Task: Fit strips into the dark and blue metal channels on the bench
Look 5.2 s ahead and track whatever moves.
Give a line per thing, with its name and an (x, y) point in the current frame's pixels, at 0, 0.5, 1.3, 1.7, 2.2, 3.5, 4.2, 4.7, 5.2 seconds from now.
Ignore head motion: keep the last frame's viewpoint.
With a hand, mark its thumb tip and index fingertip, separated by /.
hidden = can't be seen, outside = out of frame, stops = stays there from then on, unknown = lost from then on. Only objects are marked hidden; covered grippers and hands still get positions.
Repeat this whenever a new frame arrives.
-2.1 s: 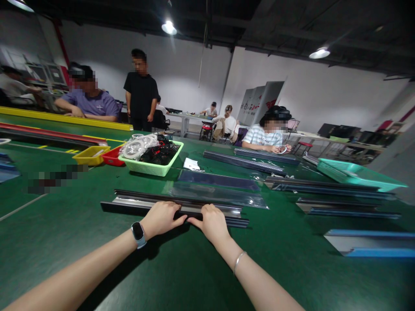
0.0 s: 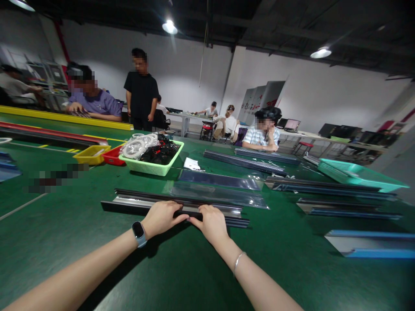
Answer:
dark metal channel with black edge strip: (174, 206) (172, 207) (165, 206) stops
left hand: (187, 216)/(184, 208) (191, 217)/(177, 216) (191, 218)/(180, 214) stops

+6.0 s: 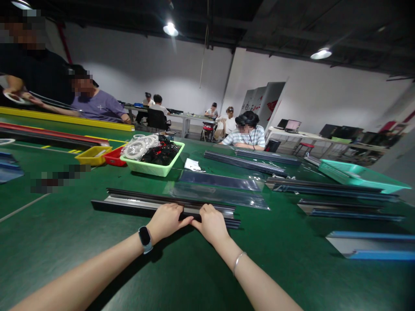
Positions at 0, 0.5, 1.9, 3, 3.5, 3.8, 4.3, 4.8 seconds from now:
right hand: (192, 220)/(200, 215) (192, 220)/(198, 215) (191, 220)/(199, 217) (193, 219)/(199, 217) (189, 222)/(191, 214) stops

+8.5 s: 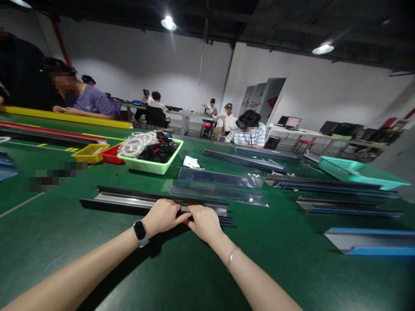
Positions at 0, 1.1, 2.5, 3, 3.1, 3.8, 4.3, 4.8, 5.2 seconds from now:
left hand: (189, 214)/(177, 214) (188, 215)/(182, 211) (188, 216)/(186, 214) (184, 219)/(184, 214) (184, 219)/(184, 214) (184, 218)/(180, 215) stops

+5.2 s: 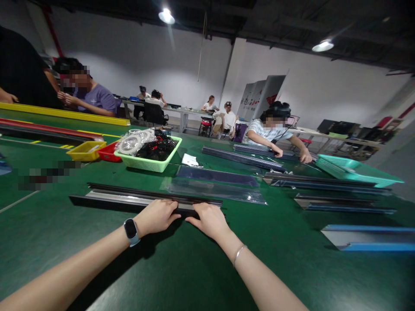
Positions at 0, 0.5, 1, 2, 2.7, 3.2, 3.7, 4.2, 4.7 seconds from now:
left hand: (180, 214)/(177, 210) (184, 216)/(184, 208) (184, 214)/(184, 207) (187, 218)/(187, 210) (186, 214)/(184, 207) (186, 214)/(182, 210) (190, 215)/(180, 211) stops

